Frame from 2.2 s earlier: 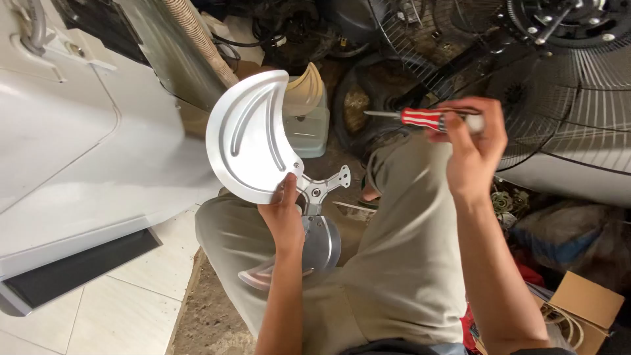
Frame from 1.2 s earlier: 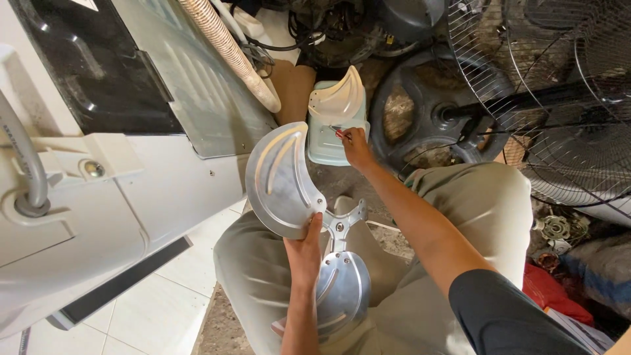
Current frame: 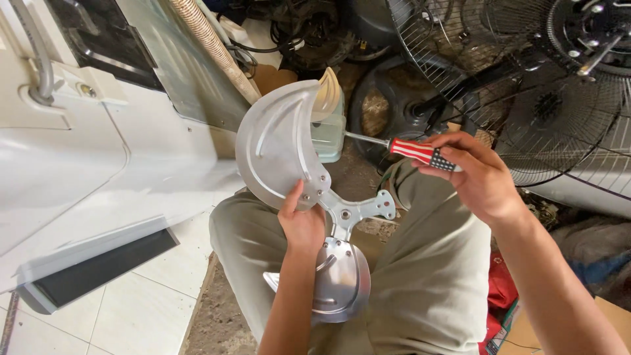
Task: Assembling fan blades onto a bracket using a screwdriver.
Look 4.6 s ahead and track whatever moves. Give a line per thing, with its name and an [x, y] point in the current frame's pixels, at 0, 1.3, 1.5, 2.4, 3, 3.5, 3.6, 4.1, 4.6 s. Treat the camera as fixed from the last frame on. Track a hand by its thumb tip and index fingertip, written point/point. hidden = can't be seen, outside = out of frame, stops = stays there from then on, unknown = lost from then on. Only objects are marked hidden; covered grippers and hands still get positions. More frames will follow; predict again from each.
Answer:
red flag-pattern screwdriver: [406, 149] [438, 198] [428, 145] [341, 91] [349, 66] [447, 130] [523, 138] outside [598, 310]
metal fan bracket with two blades: [344, 214] [358, 227] [347, 211] [338, 175] [331, 181] [347, 171] [355, 180] [408, 245] [426, 255]
single curved metal fan blade: [326, 95] [326, 95] [326, 95] [319, 95] [335, 93] [409, 114] [454, 128] [581, 282] [512, 251]
left hand: [301, 182]/[305, 166] [320, 186]/[324, 178] [305, 177]/[307, 168] [305, 146]/[311, 142] [297, 158]/[299, 155] [294, 139]/[311, 130] [301, 146]/[319, 127] [360, 205]/[373, 190] [426, 237]/[420, 234]
right hand: [448, 148]/[433, 145] [496, 205]/[479, 198] [462, 169]/[445, 147] [335, 99]/[337, 96] [347, 75]/[349, 75] [440, 132]/[441, 109] [482, 135]/[514, 98] outside [541, 291]/[553, 307]

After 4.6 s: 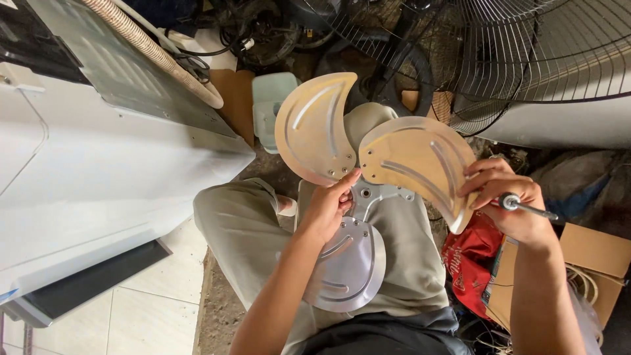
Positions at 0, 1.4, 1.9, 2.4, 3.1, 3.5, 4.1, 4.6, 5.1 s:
red flag-pattern screwdriver: [511, 202] [469, 79] [443, 90] [440, 85] [403, 65] [396, 141] [397, 151] [385, 141] [389, 140]
metal fan bracket with two blades: [365, 192] [350, 185] [339, 186] [349, 201] [365, 195] [365, 200] [363, 198] [365, 194] [368, 193]
single curved metal fan blade: [422, 163] [392, 115] [373, 119] [370, 121] [350, 112] [351, 106] [354, 114] [339, 104] [344, 105]
left hand: [358, 174]/[358, 176] [336, 196]/[345, 205] [349, 180]/[328, 170] [359, 193]/[325, 199] [357, 173]/[333, 195] [354, 166]/[343, 196] [340, 161]/[335, 197] [357, 172]/[330, 194] [360, 173]/[348, 194]
right hand: [465, 200]/[474, 209] [440, 109]/[442, 104] [414, 120]/[419, 113] [411, 118]/[425, 115] [385, 85]/[375, 63] [372, 161]/[392, 142] [370, 174]/[375, 159] [361, 161]/[371, 143] [367, 161]/[372, 147]

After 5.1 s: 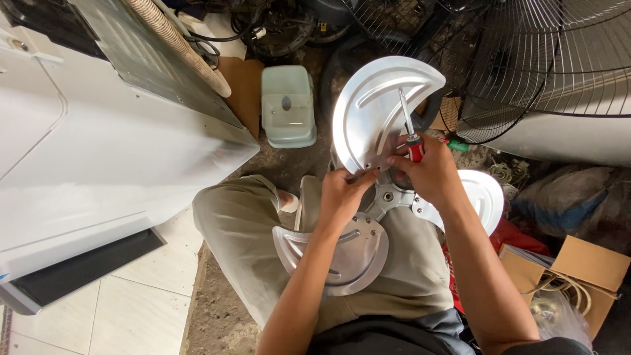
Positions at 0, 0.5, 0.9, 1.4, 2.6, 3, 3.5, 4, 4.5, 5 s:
red flag-pattern screwdriver: [414, 144] [408, 146] [486, 134] [426, 118] [385, 230] [390, 227] [451, 215] [425, 202] stops
metal fan bracket with two blades: [387, 196] [386, 196] [379, 202] stops
single curved metal fan blade: [379, 105] [367, 107] [369, 111] [359, 115] [361, 109] stops
left hand: [380, 175]/[366, 195] [372, 171]/[363, 193] [369, 178]/[368, 189] [365, 182]/[366, 184] [368, 172]/[366, 188] [366, 173]/[368, 181] [368, 174]/[371, 172] [371, 177]/[374, 179] [371, 175]/[374, 175] [370, 174]/[371, 186]
right hand: [390, 163]/[395, 149] [389, 151]/[397, 142] [493, 160]/[464, 140] [436, 136]/[417, 115] [391, 247]/[401, 244] [397, 246]/[398, 222] [468, 234]/[459, 218] [441, 219]/[435, 209] [435, 217]/[432, 204] [439, 220]/[432, 202]

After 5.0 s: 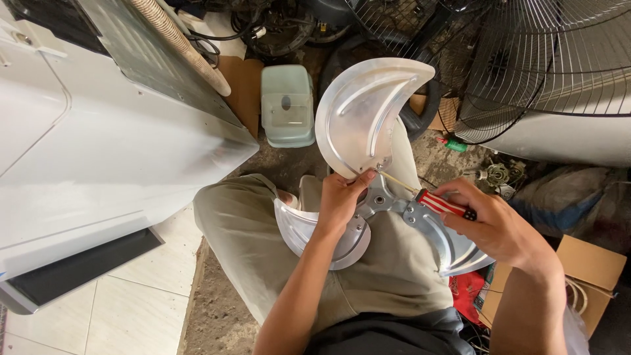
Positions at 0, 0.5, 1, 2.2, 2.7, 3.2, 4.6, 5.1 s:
left hand: [372, 172]/[372, 184] [371, 174]/[375, 179] [375, 173]/[377, 179] [371, 169]/[373, 187] [372, 169]/[370, 191] [374, 171]/[368, 188] [374, 171]/[369, 189] [374, 172]/[355, 193]
right hand: [441, 217]/[433, 199] [439, 217]/[427, 208] [445, 219]/[430, 209] [456, 213]/[439, 200] [456, 214]/[444, 206] [454, 215]/[442, 205] [453, 212]/[439, 200] [443, 214]/[431, 199]

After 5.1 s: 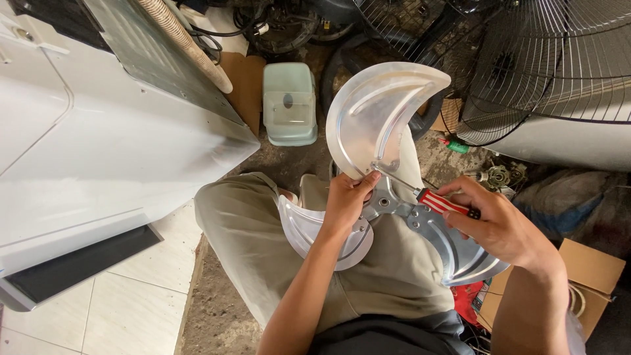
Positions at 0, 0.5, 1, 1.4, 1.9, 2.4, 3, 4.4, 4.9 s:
red flag-pattern screwdriver: [429, 198] [433, 203] [433, 206] [431, 204] [434, 203] [458, 204] [397, 179] [387, 169] [391, 166]
left hand: [377, 173]/[358, 195] [376, 173]/[354, 193] [377, 172]/[365, 193] [381, 175]/[360, 196] [379, 174]/[368, 193] [379, 174]/[363, 196] [378, 173]/[378, 177] stops
right hand: [448, 217]/[435, 202] [453, 221]/[439, 211] [452, 222]/[441, 214] [450, 222]/[440, 209] [453, 222]/[448, 210] [477, 221]/[464, 202] [384, 183]/[391, 173] [385, 182]/[391, 167] [389, 181]/[396, 168]

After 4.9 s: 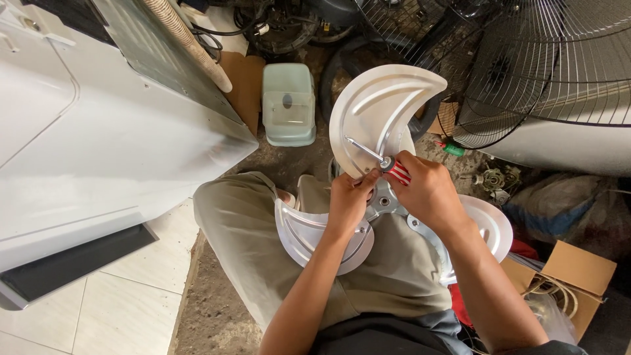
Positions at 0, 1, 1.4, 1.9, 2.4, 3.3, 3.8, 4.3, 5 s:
red flag-pattern screwdriver: [391, 167] [390, 169] [387, 169] [386, 162] [394, 157] [393, 150] [393, 153] [389, 157] [376, 176]
left hand: [375, 174]/[376, 181] [372, 174]/[373, 176] [370, 175]/[374, 178] [373, 175]/[372, 176] [373, 173]/[374, 175] [371, 178]/[371, 174] [372, 177]/[371, 172] [374, 173]/[374, 169] [364, 177]/[373, 184]
right hand: [389, 181]/[397, 168] [386, 181]/[389, 165] [382, 182]/[391, 166] [383, 181]/[393, 164] [390, 179]/[399, 166] [386, 178]/[396, 156] [381, 175]/[393, 156] [386, 174]/[394, 161] [382, 181]/[383, 173]

